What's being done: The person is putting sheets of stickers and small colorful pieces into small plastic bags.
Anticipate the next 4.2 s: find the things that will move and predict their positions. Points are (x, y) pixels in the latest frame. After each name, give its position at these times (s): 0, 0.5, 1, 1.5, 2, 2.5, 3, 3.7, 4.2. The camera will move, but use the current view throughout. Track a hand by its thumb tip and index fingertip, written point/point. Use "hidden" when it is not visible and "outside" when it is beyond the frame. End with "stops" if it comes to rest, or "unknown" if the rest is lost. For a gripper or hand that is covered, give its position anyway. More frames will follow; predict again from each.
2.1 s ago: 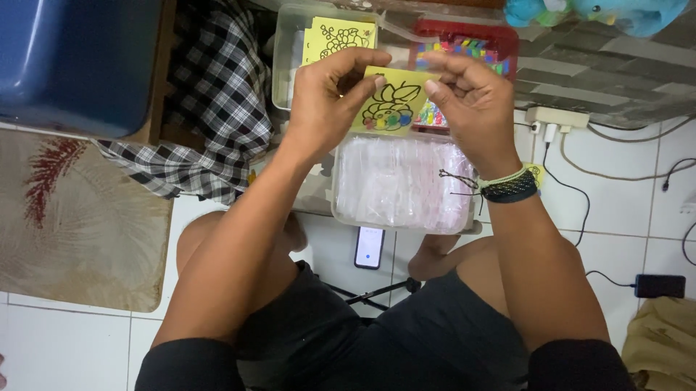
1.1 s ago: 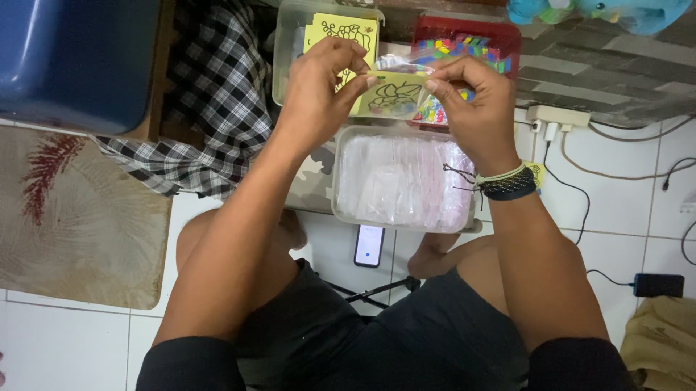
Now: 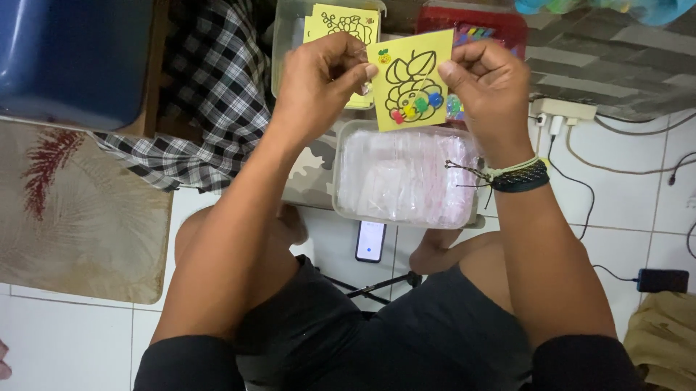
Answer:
bagged yellow fruit card with colorful pieces: (411, 80) (456, 73) (596, 129) (495, 225) (496, 212) (492, 205) (502, 199) stops
small clear plastic bag: hidden hidden hidden hidden hidden hidden (367, 157) (389, 157) (395, 116)
left hand: (371, 71)/(364, 65) (370, 80)/(372, 69) (373, 92)/(373, 82) (325, 110)/(327, 99) (348, 113)/(354, 109) (365, 154)/(372, 141) (368, 173)/(372, 160) (382, 166)/(383, 159) (362, 117)/(371, 95)
right hand: (444, 70)/(450, 61) (494, 50)/(502, 40) (623, 130)/(630, 127) (509, 225)/(510, 223) (471, 230)/(484, 216) (468, 226)/(481, 213) (520, 182)/(522, 175) (377, 150)/(380, 92) (431, 114)/(431, 108)

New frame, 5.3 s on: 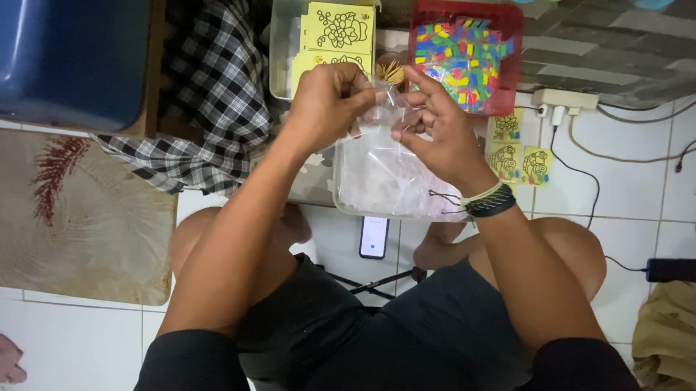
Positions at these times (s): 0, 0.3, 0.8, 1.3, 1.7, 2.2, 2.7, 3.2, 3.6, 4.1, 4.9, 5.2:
small clear plastic bag: (383, 114) (389, 108) (396, 113) (397, 100) (404, 104) (407, 116) (411, 95) (410, 113) (402, 91) (401, 105) (399, 87) (337, 27)
left hand: (380, 97)/(364, 107) (382, 84)/(363, 108) (406, 131)/(387, 111) (403, 124)/(393, 113) (399, 125)/(386, 134) (400, 126)/(396, 128) (396, 112)/(387, 65) (406, 129)/(412, 94) (405, 118)/(410, 104) (401, 127)/(400, 122) (373, 109)/(381, 99) (327, 46)/(328, 32)
right hand: (397, 141)/(408, 70) (420, 113)/(417, 76) (447, 82)/(442, 98) (447, 87)/(447, 86) (441, 97)/(446, 85) (437, 100)/(454, 84) (446, 92)/(446, 106) (423, 106)/(403, 103) (432, 106)/(447, 59) (411, 130)/(418, 78) (439, 93)/(445, 92) (424, 96)/(420, 96)

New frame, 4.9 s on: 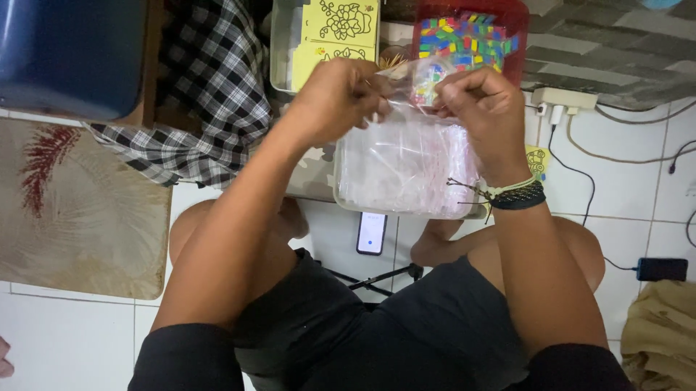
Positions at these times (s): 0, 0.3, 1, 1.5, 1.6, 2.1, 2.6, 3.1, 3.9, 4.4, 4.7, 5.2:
small clear plastic bag: (408, 87) (350, 22) outside outside outside (353, 5) (408, 96) (407, 98) (406, 87) (406, 98) (400, 98) (395, 107)
yellow flower sticker card: (344, 21) (344, 21) (344, 21) outside outside (457, 46) (483, 37) (482, 25) (486, 27) (451, 48) (435, 67) (379, 121)
left hand: (381, 108)/(389, 98) (338, 41)/(340, 27) (273, 39)/(272, 21) (263, 25)/outside (263, 21)/(263, 3) (339, 48)/(342, 33) (391, 121)/(407, 98) (395, 126)/(409, 97) (399, 122)/(422, 83) (402, 110)/(413, 101) (400, 106)/(409, 99) (396, 98)/(408, 81)
right hand: (448, 94)/(454, 93) (431, 97)/(427, 97) (333, 32)/(347, 22) (354, 7)/(354, 2) (365, 5)/(362, 6) (474, 76)/outside (493, 67)/(570, 5) (485, 61)/outside (497, 61)/outside (472, 73)/(511, 3) (482, 59)/(487, 38) (417, 113)/(419, 97)

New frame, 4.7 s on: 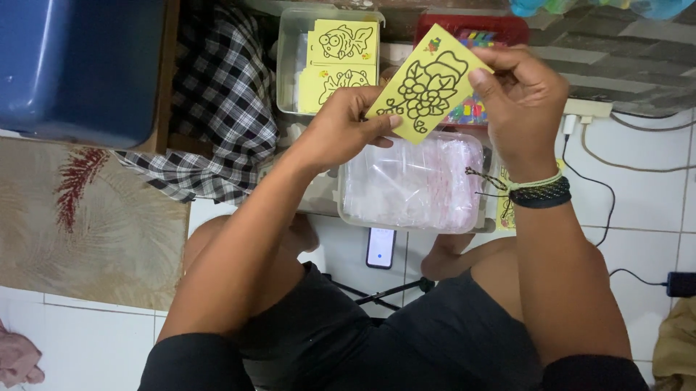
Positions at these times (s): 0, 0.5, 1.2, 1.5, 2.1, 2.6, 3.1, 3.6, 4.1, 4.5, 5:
small clear plastic bag: (397, 114) (392, 123) (407, 103) (391, 82) (375, 71) (374, 60) (413, 94) (416, 108) (417, 101) stops
yellow flower sticker card: (428, 84) (375, 137) (387, 120) (365, 101) (327, 92) (315, 88) (396, 108) (411, 115) (407, 108) (405, 110) (401, 110)
strip of small colorful pieces: hidden hidden hidden hidden (453, 93) (468, 68) (479, 63) (436, 95) (450, 95) (449, 97) (443, 98)
left hand: (397, 122)/(405, 115) (392, 115)/(403, 99) (377, 129)/(388, 98) (353, 108)/(368, 83) (342, 103)/(348, 68) (347, 97)/(346, 77) (372, 121)/(389, 81) (382, 130)/(390, 111) (389, 123)/(398, 112) (388, 124)/(395, 112) (383, 120)/(391, 109)
right hand: (473, 74)/(476, 55) (412, 128)/(414, 113) (439, 96)/(441, 93) (454, 83)/(454, 78) (454, 105)/(445, 75) (482, 73)/(482, 64) (512, 62)/(528, 49) (447, 97)/(451, 77) (463, 95)/(461, 69) (459, 89)/(465, 69) (446, 103)/(442, 66)

